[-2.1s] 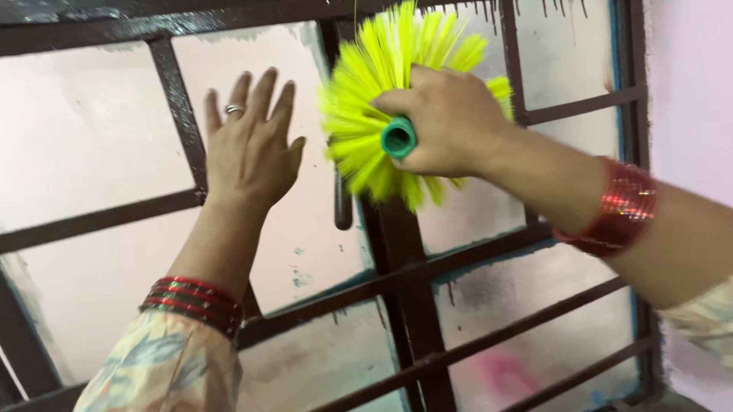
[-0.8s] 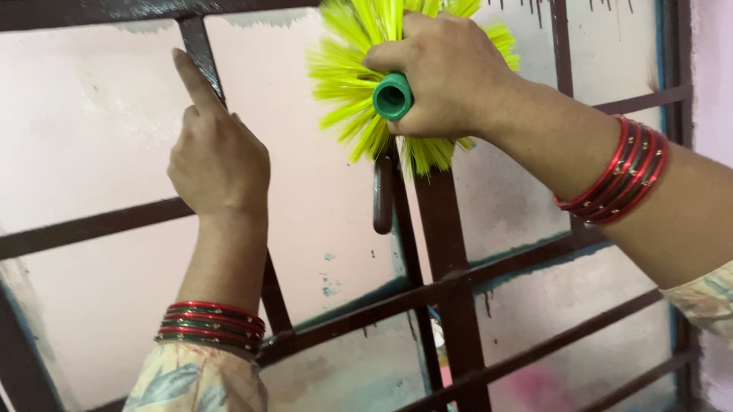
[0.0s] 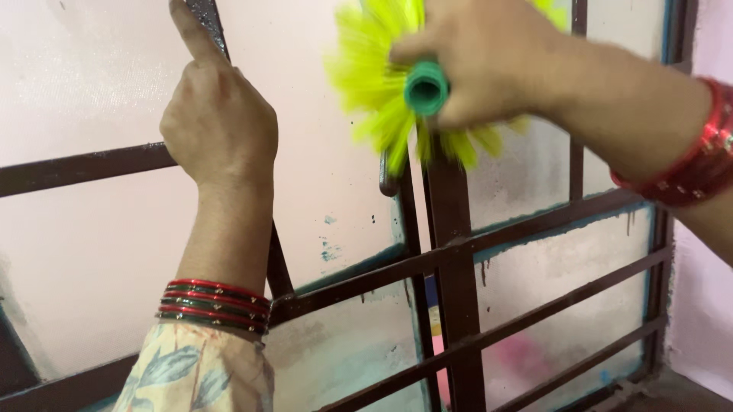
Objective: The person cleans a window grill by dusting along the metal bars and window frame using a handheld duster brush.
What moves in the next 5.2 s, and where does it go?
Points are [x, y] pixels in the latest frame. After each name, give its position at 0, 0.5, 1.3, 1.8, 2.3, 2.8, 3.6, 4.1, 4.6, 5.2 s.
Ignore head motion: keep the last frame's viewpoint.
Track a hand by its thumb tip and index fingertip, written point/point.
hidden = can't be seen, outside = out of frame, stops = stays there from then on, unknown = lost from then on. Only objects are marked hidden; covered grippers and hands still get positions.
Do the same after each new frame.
yellow-green duster brush: [421, 66] [416, 15] [430, 52] [449, 156] [451, 122] [452, 101] [483, 103] [451, 200] [436, 153] [481, 186]
left hand: [217, 82]/[159, 7] [218, 82]/[154, 3] [217, 99]/[156, 23] [215, 105]/[165, 27] [233, 145]/[207, 67] [223, 154]/[202, 79] [293, 234]/[236, 183] [272, 248]/[223, 188] [273, 253]/[222, 194] [289, 259]/[287, 208]
right hand: [420, 116]/[395, 63] [420, 30]/[428, 15] [431, 94]/[419, 42] [466, 208]/[427, 161] [444, 180]/[423, 139] [448, 160]/[442, 104] [473, 163]/[457, 113] [447, 257]/[418, 227] [450, 171]/[447, 137] [475, 227]/[450, 193]

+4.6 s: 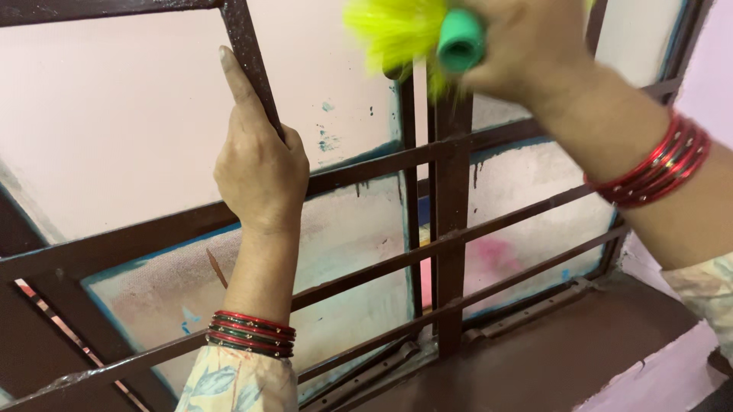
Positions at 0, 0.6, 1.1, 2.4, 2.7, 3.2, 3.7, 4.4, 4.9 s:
yellow-green duster brush: [435, 29] [475, 64] [432, 114] [470, 162] [436, 138] [472, 183] [440, 180] [447, 155] [471, 180]
left hand: [265, 131]/[213, 56] [282, 137]/[281, 79] [344, 174]/[323, 181] [351, 178]/[329, 175] [352, 176]/[331, 172] [351, 178]/[328, 175] [350, 179]/[329, 173] [353, 181]/[331, 173] [343, 261]/[340, 236]
right hand: [447, 50]/[448, 9] [463, 108]/[445, 69] [416, 180]/[392, 150] [449, 229]/[437, 188] [421, 191]/[402, 154] [455, 253]/[447, 208] [427, 231]/[408, 202] [426, 198]/[415, 175] [457, 249]/[445, 213]

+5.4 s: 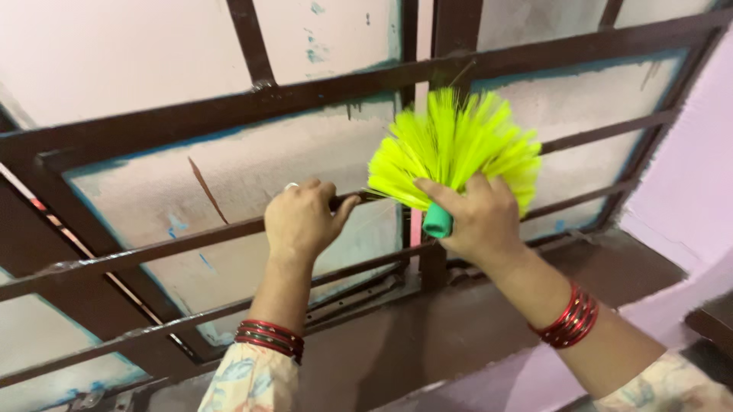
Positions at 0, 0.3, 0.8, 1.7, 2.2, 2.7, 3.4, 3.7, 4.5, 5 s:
yellow-green duster brush: [455, 160] [482, 184] [469, 187] [467, 228] [468, 178] [464, 239] [454, 238] [477, 209] [482, 213] [456, 248]
left hand: [357, 201]/[328, 206] [358, 200]/[326, 208] [359, 197]/[326, 207] [371, 193]/[343, 204] [371, 193]/[344, 206] [377, 192]/[346, 203] [374, 192]/[344, 209] [375, 194]/[344, 210] [350, 275]/[351, 251] [362, 268]/[346, 272]
right hand: [436, 215]/[419, 181] [462, 239]/[472, 196] [446, 229]/[451, 189] [461, 267]/[450, 230] [445, 229]/[451, 190] [449, 273]/[451, 233] [438, 277]/[435, 244] [450, 267]/[467, 229] [457, 266]/[469, 227] [442, 284]/[431, 253]

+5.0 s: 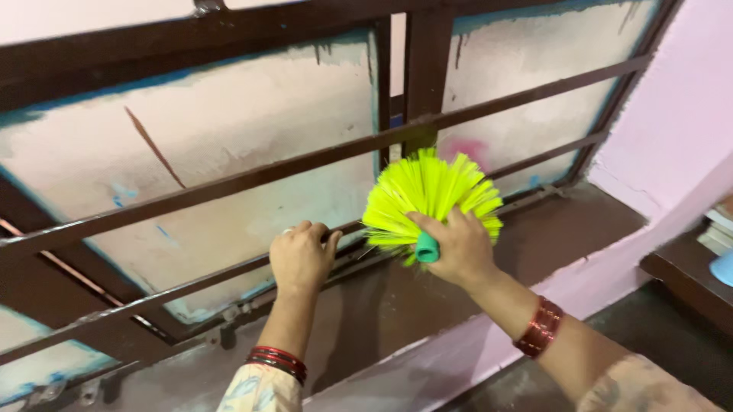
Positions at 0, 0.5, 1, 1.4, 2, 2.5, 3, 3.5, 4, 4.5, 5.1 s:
yellow-green duster brush: [432, 206] [463, 150] [441, 210] [448, 166] [449, 218] [426, 262] [415, 245] [450, 180] [410, 197] [414, 196] [417, 195]
left hand: [339, 232]/[322, 236] [348, 234]/[322, 240] [348, 233]/[330, 236] [347, 234]/[330, 236] [343, 255]/[339, 220] [350, 250]/[336, 218] [350, 251]/[336, 217] [326, 232]/[311, 236] [311, 228]/[294, 248] [312, 227]/[295, 246] [326, 234]/[306, 243]
right hand: [419, 241]/[408, 211] [434, 215]/[434, 177] [427, 250]/[413, 221] [422, 222]/[415, 190] [441, 266]/[432, 237] [430, 291]/[405, 270] [408, 283]/[388, 261] [427, 237]/[436, 189] [396, 234]/[388, 204] [400, 233]/[396, 201] [417, 242]/[394, 219]

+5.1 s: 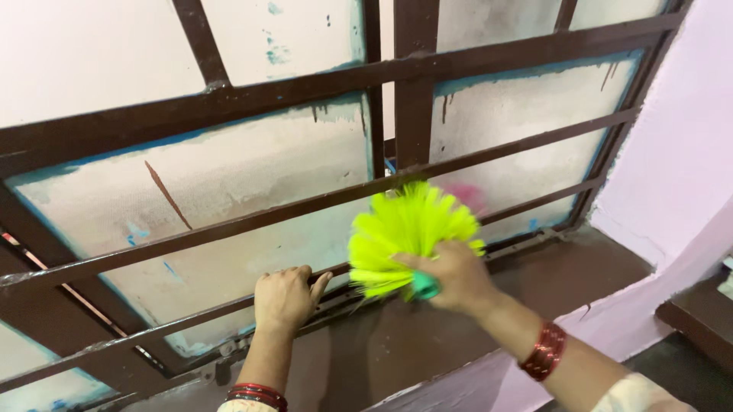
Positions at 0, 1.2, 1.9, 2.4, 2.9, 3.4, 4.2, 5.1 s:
yellow-green duster brush: [415, 243] [372, 194] [396, 197] [476, 168] [491, 163] [436, 193] [550, 159] [523, 165]
left hand: [326, 276]/[306, 284] [296, 213]/[286, 202] [302, 206]/[274, 220] [299, 204]/[272, 220] [380, 204]/[363, 188] [357, 196]/[355, 181] [379, 196]/[348, 184] [427, 184]/[418, 182]
right hand: [414, 291]/[390, 268] [360, 244]/[364, 203] [381, 226]/[398, 189] [446, 188]/[477, 158] [473, 188]/[493, 152] [426, 230]/[431, 188] [528, 177]/[551, 144] [493, 179]/[511, 144]

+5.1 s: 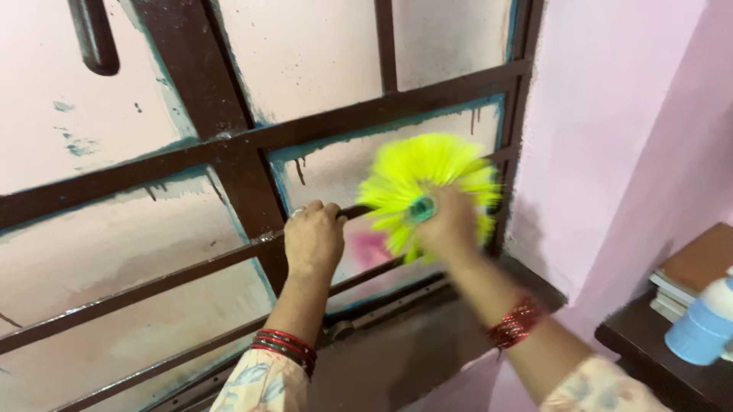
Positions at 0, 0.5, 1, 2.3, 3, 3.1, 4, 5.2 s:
yellow-green duster brush: [428, 197] [501, 164] [478, 183] [401, 215] [455, 186] [447, 190] [398, 205] [305, 228]
left hand: [342, 222]/[333, 219] [340, 222]/[329, 221] [341, 221]/[330, 219] [329, 223]/[336, 212] [285, 248]/[292, 220] [235, 257]/[227, 227] [218, 266]/[209, 246] [161, 281]/[142, 284]
right hand: [402, 212]/[414, 177] [473, 178]/[499, 148] [451, 196]/[475, 163] [414, 209]/[417, 188] [425, 195]/[462, 171] [420, 197]/[454, 173] [369, 215]/[407, 186] [277, 239]/[303, 207]

